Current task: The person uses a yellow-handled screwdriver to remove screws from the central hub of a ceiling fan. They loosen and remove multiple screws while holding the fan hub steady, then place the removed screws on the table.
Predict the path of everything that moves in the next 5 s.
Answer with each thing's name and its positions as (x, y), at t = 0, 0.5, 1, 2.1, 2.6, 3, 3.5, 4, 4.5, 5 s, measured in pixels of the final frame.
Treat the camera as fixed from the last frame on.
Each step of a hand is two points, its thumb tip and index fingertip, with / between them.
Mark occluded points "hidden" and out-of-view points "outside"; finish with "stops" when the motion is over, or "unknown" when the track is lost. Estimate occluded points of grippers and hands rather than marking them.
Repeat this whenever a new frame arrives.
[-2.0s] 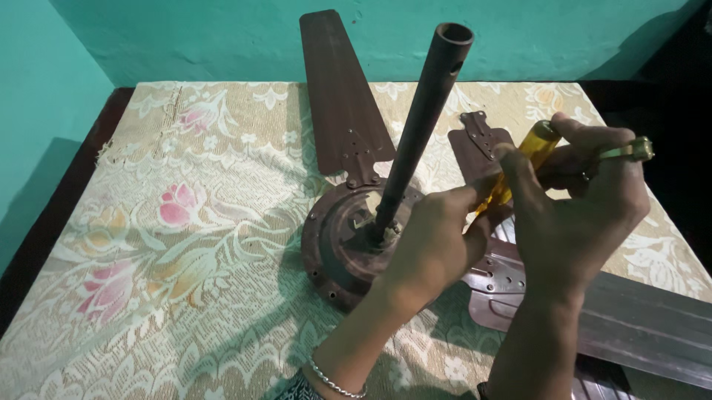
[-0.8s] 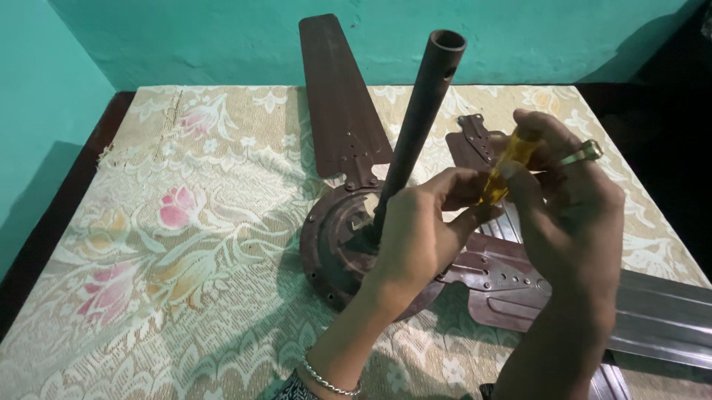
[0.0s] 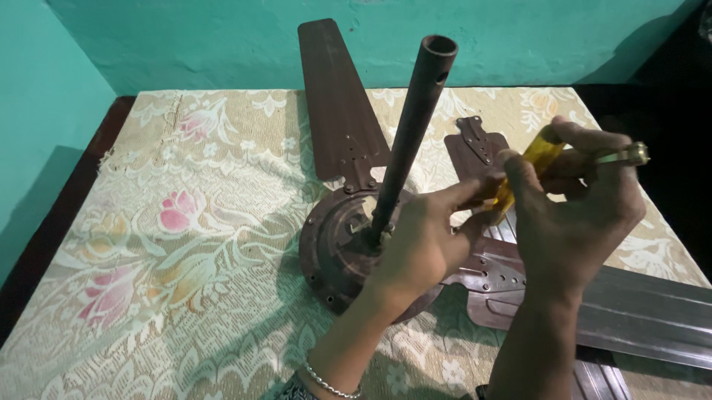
yellow-handled screwdriver: (507, 191) (502, 187) (492, 183) (497, 190) (497, 190) (496, 190) (488, 190) (485, 190) (492, 191) (493, 188)
left hand: (498, 217)/(503, 172) (496, 217)/(500, 174) (489, 207)/(490, 171) (492, 216)/(501, 182) (489, 217)/(503, 173) (486, 220)/(498, 188) (484, 211)/(483, 184) (495, 214)/(486, 189) (477, 215)/(495, 185) (490, 211)/(494, 182)
right hand: (507, 149)/(556, 132) (512, 149)/(549, 124) (501, 157)/(530, 111) (498, 155)/(547, 130) (498, 152)/(544, 135) (500, 147)/(542, 130) (484, 158)/(530, 110) (488, 160)/(526, 109) (494, 157)/(541, 126) (495, 155)/(543, 124)

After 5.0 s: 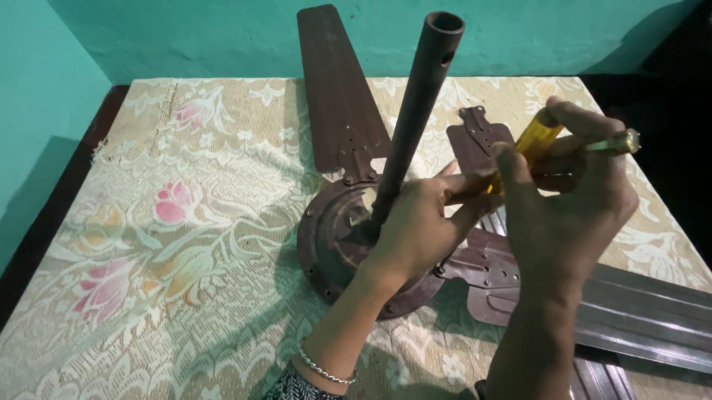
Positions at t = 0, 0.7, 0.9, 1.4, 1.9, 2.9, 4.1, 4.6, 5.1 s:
left hand: (496, 204)/(500, 173) (500, 203)/(502, 180) (499, 201)/(504, 179) (498, 200)/(491, 178) (508, 207)/(496, 183) (489, 204)/(485, 204) (496, 203)/(490, 170) (499, 210)/(485, 190) (498, 212)/(486, 190)
right hand: (503, 145)/(554, 112) (501, 148)/(555, 118) (498, 146)/(554, 119) (499, 158)/(551, 102) (513, 155)/(561, 127) (474, 175)/(500, 111) (500, 150)/(513, 104) (508, 159)/(524, 110) (488, 163)/(525, 113)

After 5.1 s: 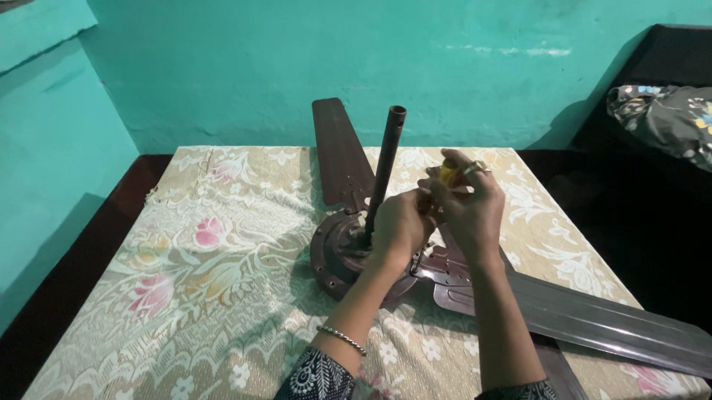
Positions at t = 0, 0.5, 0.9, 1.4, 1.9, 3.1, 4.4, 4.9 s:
left hand: (443, 211)/(435, 199) (430, 209)/(432, 194) (432, 211)/(431, 194) (429, 217)/(429, 198) (435, 207)/(424, 202) (447, 201)/(431, 186) (435, 202)/(436, 177) (434, 201)/(432, 173)
right hand: (431, 178)/(446, 151) (436, 181)/(444, 146) (436, 178)/(455, 140) (433, 186)/(453, 153) (435, 181)/(444, 151) (445, 171)/(465, 146) (445, 175)/(474, 149) (437, 177)/(461, 150)

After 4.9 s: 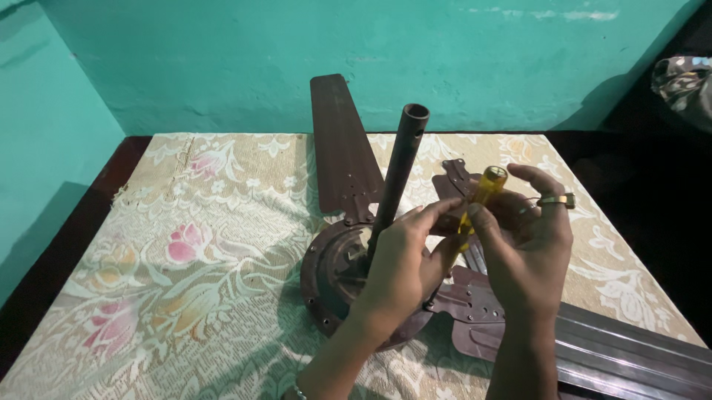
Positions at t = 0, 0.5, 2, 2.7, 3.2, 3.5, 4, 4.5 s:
yellow-handled screwdriver: (468, 222) (461, 217) (456, 216) (461, 212) (462, 219) (459, 219) stops
left hand: (466, 238)/(463, 199) (462, 235)/(457, 198) (455, 237)/(456, 204) (458, 243)/(458, 218) (467, 237)/(464, 220) (468, 233)/(453, 214) (466, 231)/(452, 207) (463, 224)/(450, 199)
right hand: (471, 207)/(507, 169) (464, 210)/(507, 163) (469, 217)/(496, 163) (446, 216)/(489, 160) (482, 212)/(509, 164) (475, 292)/(473, 279) (441, 308)/(441, 291) (456, 261)/(462, 256)

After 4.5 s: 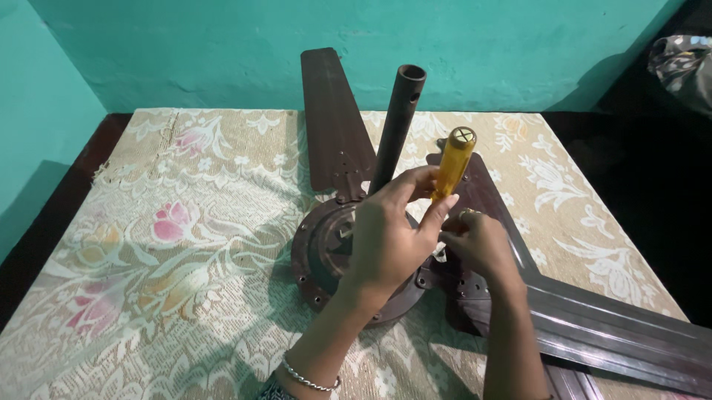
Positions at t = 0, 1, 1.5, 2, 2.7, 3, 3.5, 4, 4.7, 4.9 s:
yellow-handled screwdriver: (444, 189) (453, 193) (453, 187) (452, 189) (451, 190) (436, 196) (407, 172) (406, 202) (442, 190) (426, 190)
brown fan blade: (597, 331) (615, 335) (538, 236) (494, 243) (527, 287) stops
brown fan blade: (334, 120) (334, 120) (334, 120) (334, 120) (334, 120) (334, 120) (329, 113) (386, 126) (573, 227) (576, 229)
left hand: (451, 198)/(439, 172) (460, 201)/(449, 175) (461, 202)/(452, 177) (460, 196)/(453, 172) (463, 204)/(457, 181) (455, 208)/(438, 181) (402, 197)/(381, 212) (396, 212)/(383, 203) (386, 222)/(368, 202) (384, 219)/(372, 212)
right hand: (444, 238)/(450, 233) (497, 269)/(507, 274) (525, 152)/(535, 148) (462, 176)/(470, 163) (437, 229)/(424, 216) (431, 218)/(421, 210) (398, 182)/(399, 182) (410, 217)/(411, 216) (444, 206)/(446, 210) (424, 203)/(426, 196)

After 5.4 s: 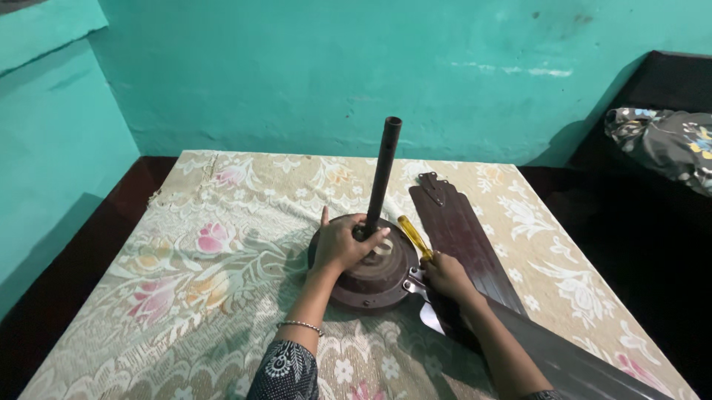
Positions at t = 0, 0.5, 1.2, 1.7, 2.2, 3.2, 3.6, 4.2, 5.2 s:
yellow-handled screwdriver: (424, 250) (456, 208) (437, 204) (461, 212) (452, 218) (442, 218) (432, 216) (433, 211) (425, 208)
left hand: (390, 232)/(373, 222) (431, 237)/(422, 202) (439, 212)/(442, 188) (401, 255)/(352, 206) (398, 255)/(359, 212) stops
right hand: (423, 261)/(427, 262) (448, 218)/(439, 213) (436, 214)/(448, 171) (481, 182)/(495, 160) (474, 188)/(485, 166) (457, 188)/(467, 167) (454, 170)/(454, 168) (454, 157)/(465, 161) (436, 166)/(453, 150)

